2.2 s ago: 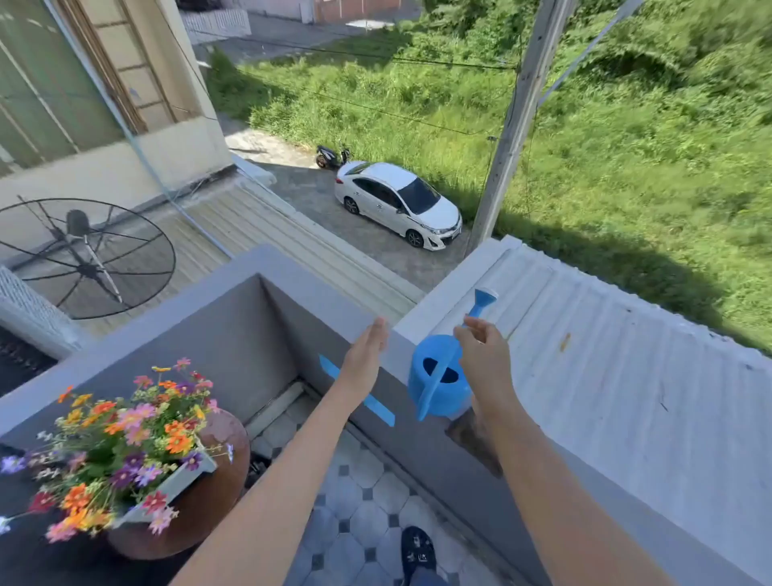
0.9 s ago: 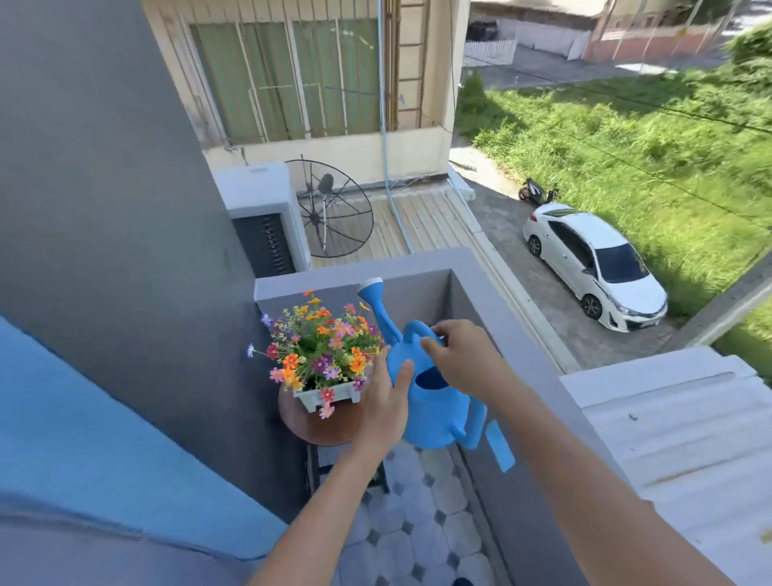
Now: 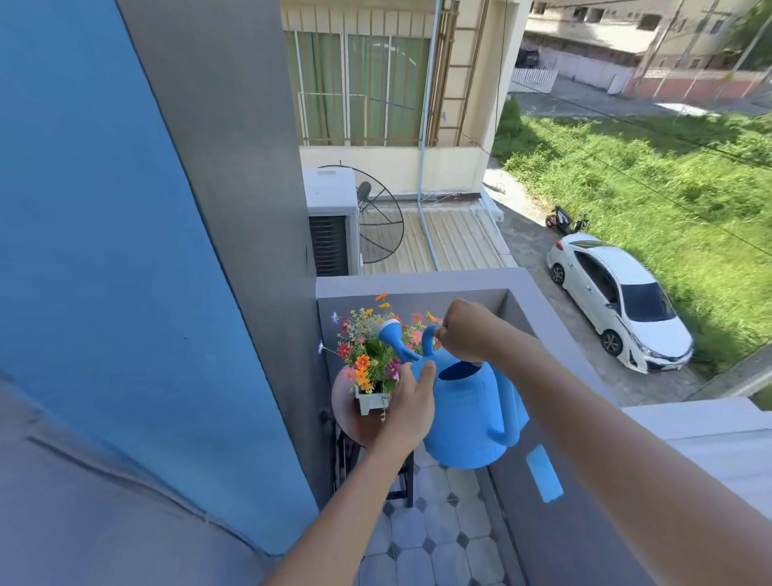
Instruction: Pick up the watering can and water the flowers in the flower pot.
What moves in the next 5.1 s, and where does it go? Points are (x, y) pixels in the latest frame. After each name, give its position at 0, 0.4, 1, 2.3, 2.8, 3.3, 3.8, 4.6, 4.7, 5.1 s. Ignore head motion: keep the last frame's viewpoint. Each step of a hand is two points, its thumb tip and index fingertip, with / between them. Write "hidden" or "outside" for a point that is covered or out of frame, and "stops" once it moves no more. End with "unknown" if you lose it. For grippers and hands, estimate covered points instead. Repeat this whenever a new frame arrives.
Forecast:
blue watering can: (463, 407) (493, 415) (513, 429) (542, 436) (498, 398) (505, 404) (515, 411) (644, 432) (665, 440) (668, 443)
left hand: (434, 358)/(433, 370) (468, 360)/(464, 375) (488, 371)/(478, 382) (508, 381)/(488, 385) (476, 341)/(454, 349) (486, 346)/(467, 356) (500, 360)/(483, 360) (655, 401)/(644, 408) (667, 406)/(661, 420) (670, 408)/(672, 420)
right hand: (445, 326)/(458, 337) (484, 332)/(494, 345) (505, 345)/(514, 359) (522, 353)/(534, 365) (481, 319)/(493, 329) (496, 322)/(510, 338) (516, 329)/(528, 363) (691, 406)/(675, 411) (704, 413)/(691, 415) (713, 420)/(685, 418)

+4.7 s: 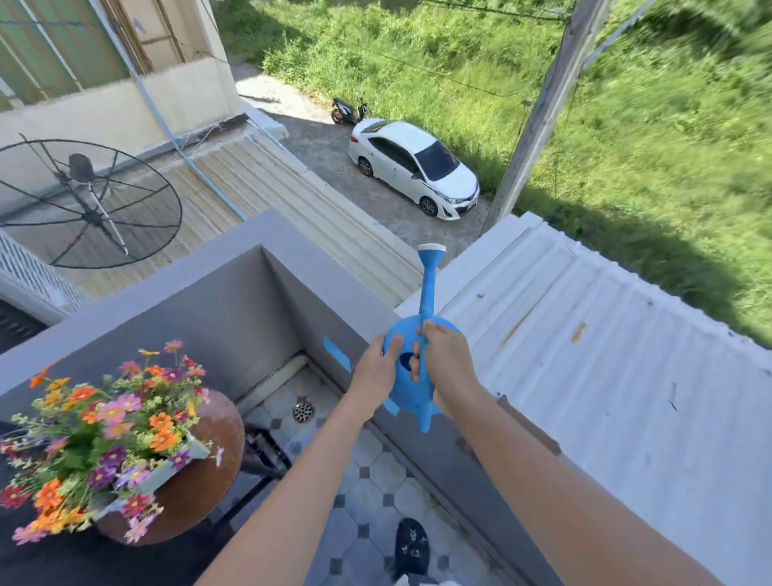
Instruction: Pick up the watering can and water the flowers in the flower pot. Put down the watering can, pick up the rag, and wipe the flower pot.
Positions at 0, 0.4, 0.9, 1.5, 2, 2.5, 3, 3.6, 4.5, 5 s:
blue watering can: (416, 362) (429, 349) stops
white pot of colorful flowers: (111, 449) (111, 449) (111, 449) (111, 449) (111, 449) (111, 449) (111, 449) (130, 438) (82, 400) (23, 355)
brown rag: (525, 425) (525, 425) (525, 425) (525, 425) (522, 455) (408, 463) (266, 489) (263, 419) (178, 329) (148, 365)
left hand: (402, 334)/(408, 342) (418, 317)/(425, 325) (420, 319)/(423, 321) (519, 331)/(520, 330) (520, 452)/(506, 454) (395, 466)/(383, 474) (181, 507)/(198, 495) (186, 450)/(186, 448) (116, 449)/(110, 447) (88, 403)/(73, 402)
right hand: (425, 330)/(416, 339) (443, 319)/(426, 328) (442, 328)/(430, 331) (544, 415)/(538, 408) (542, 469)/(540, 452) (407, 483)/(411, 410) (266, 492)/(275, 495) (265, 409)/(269, 416) (170, 329)/(167, 321) (165, 405)/(140, 392)

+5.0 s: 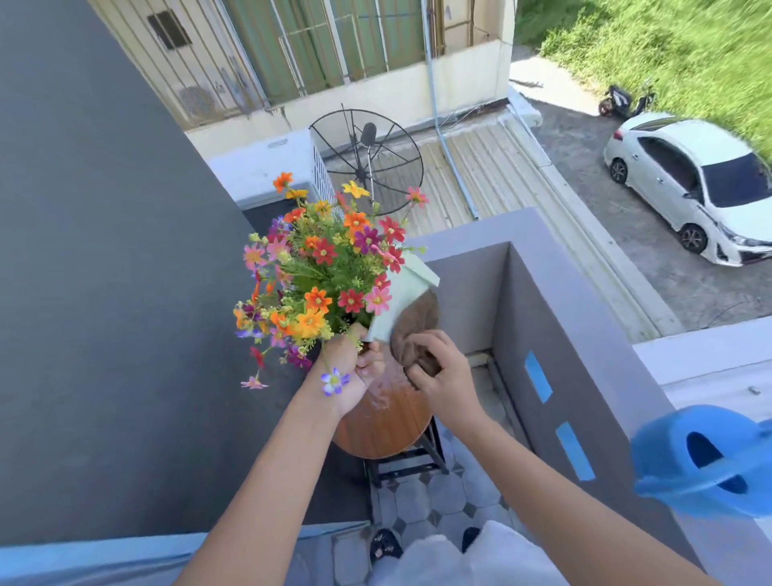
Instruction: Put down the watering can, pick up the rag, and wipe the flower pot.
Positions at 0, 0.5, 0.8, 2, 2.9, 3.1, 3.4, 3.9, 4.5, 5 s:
white pot of colorful flowers: (338, 280) (349, 272) (354, 271) (368, 272) (357, 246) (358, 236) (361, 235) (371, 242) (376, 254) (393, 245)
brown rag: (416, 329) (426, 321) (423, 313) (456, 236) (453, 269) (448, 329) (442, 309) (484, 247) (480, 305) (463, 320)
left hand: (372, 340)/(366, 336) (384, 332)/(377, 333) (390, 333)/(387, 332) (409, 336)/(408, 336) (400, 310)/(394, 314) (396, 306)/(391, 306) (402, 307)/(398, 309) (402, 316)/(398, 321) (346, 311)/(340, 322) (320, 281)/(339, 310)
right hand: (416, 368)/(405, 349) (431, 354)/(420, 343) (419, 334)/(407, 324) (443, 255)/(440, 229) (437, 280)/(435, 264) (444, 349)/(438, 336) (442, 329)/(430, 309) (479, 233)/(474, 236) (437, 240)/(442, 261) (442, 274)/(466, 282)

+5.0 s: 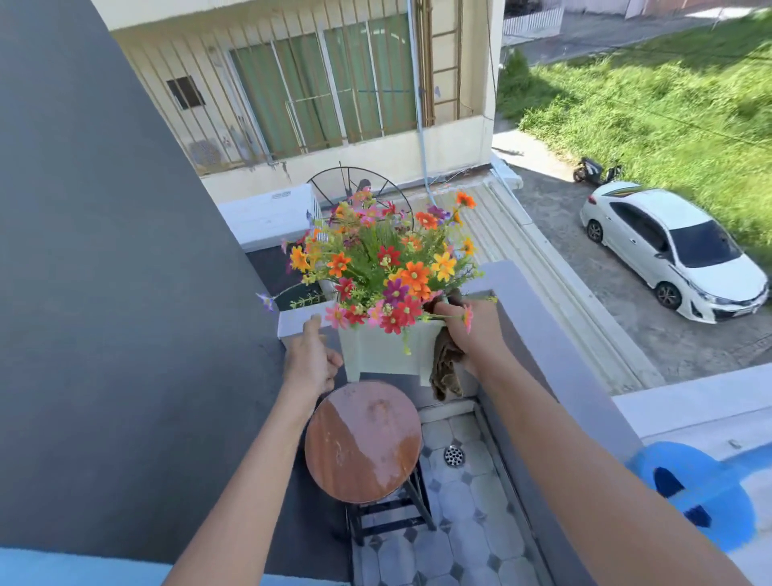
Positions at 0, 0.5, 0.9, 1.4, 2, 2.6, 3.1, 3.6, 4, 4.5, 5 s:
white pot of colorful flowers: (386, 288) (363, 288) (348, 291) (345, 291) (340, 285) (344, 291) (338, 285) (324, 275) (334, 288) (337, 276) (355, 293)
brown rag: (448, 354) (416, 366) (435, 290) (429, 321) (411, 341) (447, 301) (429, 288) (417, 346) (428, 295) (426, 329) (452, 287)
left hand: (321, 316)/(337, 342) (393, 321)/(410, 349) (388, 338)/(392, 348) (377, 335)/(373, 340) (382, 333)/(386, 340) (377, 341)/(373, 347) (382, 336)/(382, 343) (365, 326)/(362, 330) (380, 347)/(378, 352) (372, 328)/(369, 338) (376, 346)/(379, 354)
right hand: (430, 313)/(451, 320) (407, 323)/(425, 346) (420, 304)/(417, 290) (425, 338)/(426, 320) (413, 344)/(407, 317) (448, 309)/(442, 291) (428, 278)/(425, 278) (430, 379)/(408, 342) (438, 322)/(421, 274) (427, 348)/(423, 325) (456, 262)/(434, 251)

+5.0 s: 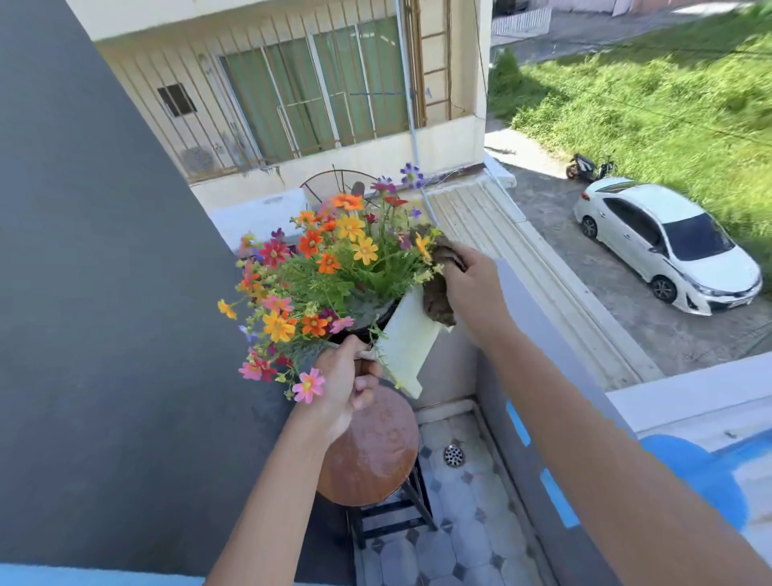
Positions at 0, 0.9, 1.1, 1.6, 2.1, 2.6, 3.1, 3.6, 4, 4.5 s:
white pot of colorful flowers: (344, 296) (363, 300) (377, 296) (352, 294) (318, 299) (318, 283) (336, 290) (343, 283) (324, 277) (330, 271)
brown rag: (440, 288) (462, 351) (463, 360) (419, 358) (389, 340) (415, 315) (417, 356) (449, 266) (422, 336) (416, 290)
left hand: (367, 348)/(369, 356) (330, 334)/(320, 354) (319, 334)/(331, 345) (383, 337)/(396, 341) (347, 354)/(358, 361) (347, 338)/(340, 346) (356, 344)/(352, 355) (367, 349)/(363, 356) (348, 334)/(340, 341) (357, 338)/(359, 346)
right hand: (444, 262)/(421, 252) (433, 304)/(465, 304) (454, 311)/(457, 306) (403, 321)/(430, 332) (393, 327)/(377, 320) (413, 339)/(408, 314) (407, 382)/(398, 372) (439, 286)/(439, 263) (419, 360)/(415, 349) (417, 298)/(412, 264)

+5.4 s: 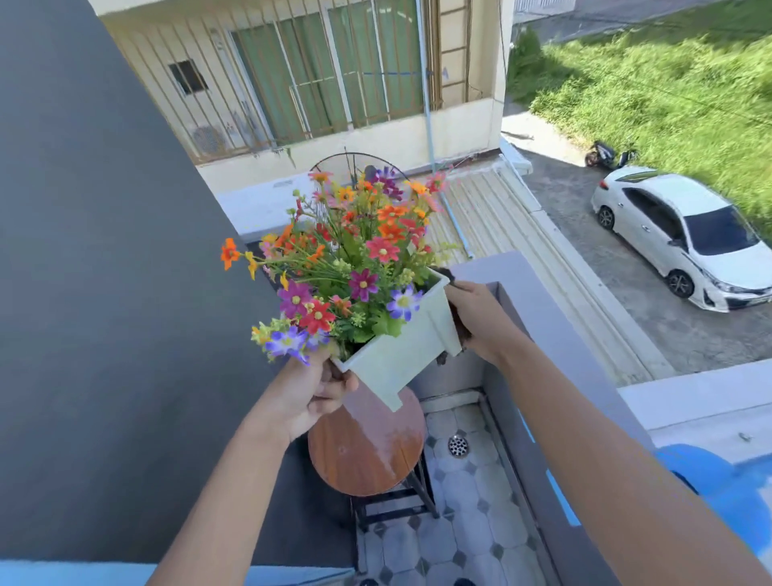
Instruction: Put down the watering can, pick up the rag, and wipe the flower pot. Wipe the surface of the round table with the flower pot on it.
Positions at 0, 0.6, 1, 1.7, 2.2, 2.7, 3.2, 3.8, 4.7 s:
white pot of colorful flowers: (359, 288) (299, 307) (290, 310) (292, 321) (294, 316) (290, 315) (290, 316) (292, 318) (299, 331)
brown rag: (456, 324) (391, 409) (348, 461) (377, 429) (374, 388) (323, 461) (321, 438) (339, 407) (349, 497)
left hand: (333, 351)/(338, 361) (303, 372)/(307, 368) (295, 367)/(303, 362) (300, 361)/(303, 357) (300, 342)/(299, 341) (293, 343)/(292, 343) (291, 343)/(294, 345) (292, 352)/(297, 348) (305, 371)/(309, 368)
right hand: (432, 294)/(426, 303) (393, 397)/(387, 403) (337, 488)/(344, 482) (387, 441)/(380, 432) (381, 390)/(376, 385) (332, 473)/(322, 467) (330, 450)/(322, 443) (346, 426)/(334, 416) (359, 514)/(351, 513)

